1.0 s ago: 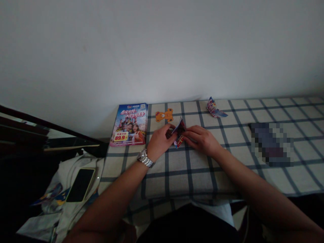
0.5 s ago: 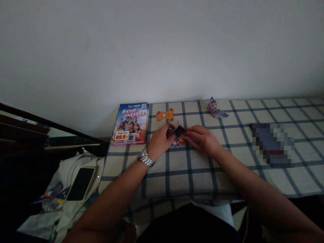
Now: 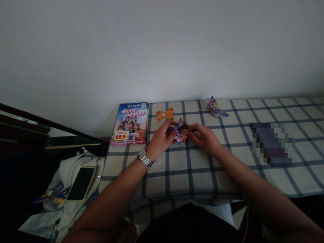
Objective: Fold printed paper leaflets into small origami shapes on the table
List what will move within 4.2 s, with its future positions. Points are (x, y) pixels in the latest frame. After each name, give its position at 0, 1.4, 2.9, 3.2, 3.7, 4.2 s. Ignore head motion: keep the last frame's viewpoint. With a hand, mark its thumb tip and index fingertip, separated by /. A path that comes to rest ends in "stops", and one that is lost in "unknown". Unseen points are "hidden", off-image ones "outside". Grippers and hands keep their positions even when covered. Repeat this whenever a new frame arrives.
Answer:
folded colorful printed leaflet: (181, 132) (182, 134) (186, 137) (186, 137) (184, 131) (184, 133)
left hand: (179, 131)/(178, 126) (182, 133)/(181, 128) (182, 133)/(178, 134) (182, 134)/(179, 135) (177, 129)/(174, 130) (179, 135)/(178, 129)
right hand: (189, 134)/(189, 131) (190, 134)/(188, 130) (192, 131)/(190, 127) (193, 129)/(190, 125) (196, 131)/(192, 121) (192, 130)/(190, 125)

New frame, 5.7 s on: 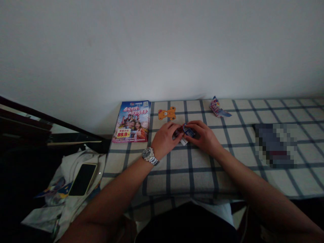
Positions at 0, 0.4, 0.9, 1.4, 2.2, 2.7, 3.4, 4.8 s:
right hand: (186, 136)/(183, 127) (186, 135)/(182, 127) (188, 134)/(181, 127) (187, 135)/(182, 130) (186, 136)/(181, 131) (188, 134)/(184, 131) (189, 131)/(188, 125) (193, 130)/(193, 126)

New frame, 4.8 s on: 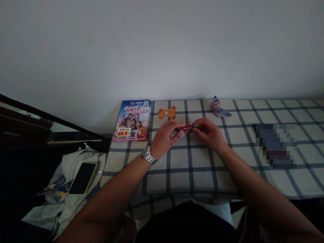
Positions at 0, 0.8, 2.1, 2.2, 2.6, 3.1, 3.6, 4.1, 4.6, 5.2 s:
folded colorful printed leaflet: (186, 129) (186, 130) (186, 137) (186, 138) (185, 135) stops
right hand: (194, 129)/(193, 125) (193, 133)/(191, 131) (191, 134)/(188, 134) (191, 135)/(188, 133) (191, 133)/(188, 129) (188, 135)/(184, 129) (186, 136)/(182, 130) (185, 135)/(183, 130) (187, 134)/(183, 129) (188, 134)/(183, 130)

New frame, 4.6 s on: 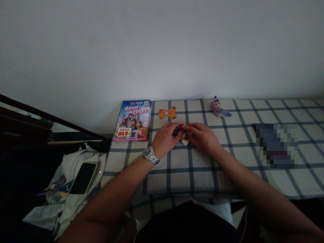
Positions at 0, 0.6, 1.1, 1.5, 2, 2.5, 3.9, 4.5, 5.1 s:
right hand: (188, 134)/(183, 129) (189, 134)/(183, 130) (189, 134)/(183, 129) (187, 135)/(182, 131) (187, 136)/(182, 132) (189, 134)/(186, 134) (191, 133)/(188, 128) (192, 132)/(191, 123) (192, 130)/(192, 128)

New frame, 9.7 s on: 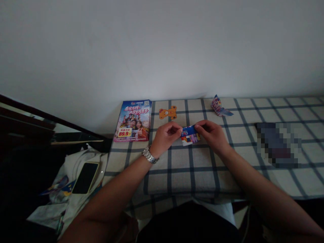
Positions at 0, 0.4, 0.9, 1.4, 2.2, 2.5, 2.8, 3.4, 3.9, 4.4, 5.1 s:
right hand: (195, 126)/(194, 128) (193, 129)/(192, 130) (192, 131)/(190, 130) (190, 134)/(190, 135) (190, 133)/(190, 134) (190, 134)/(190, 134) (188, 135)/(188, 133) (192, 130)/(190, 129) (194, 129)/(192, 129) (195, 130)/(195, 128) (195, 130)/(196, 128)

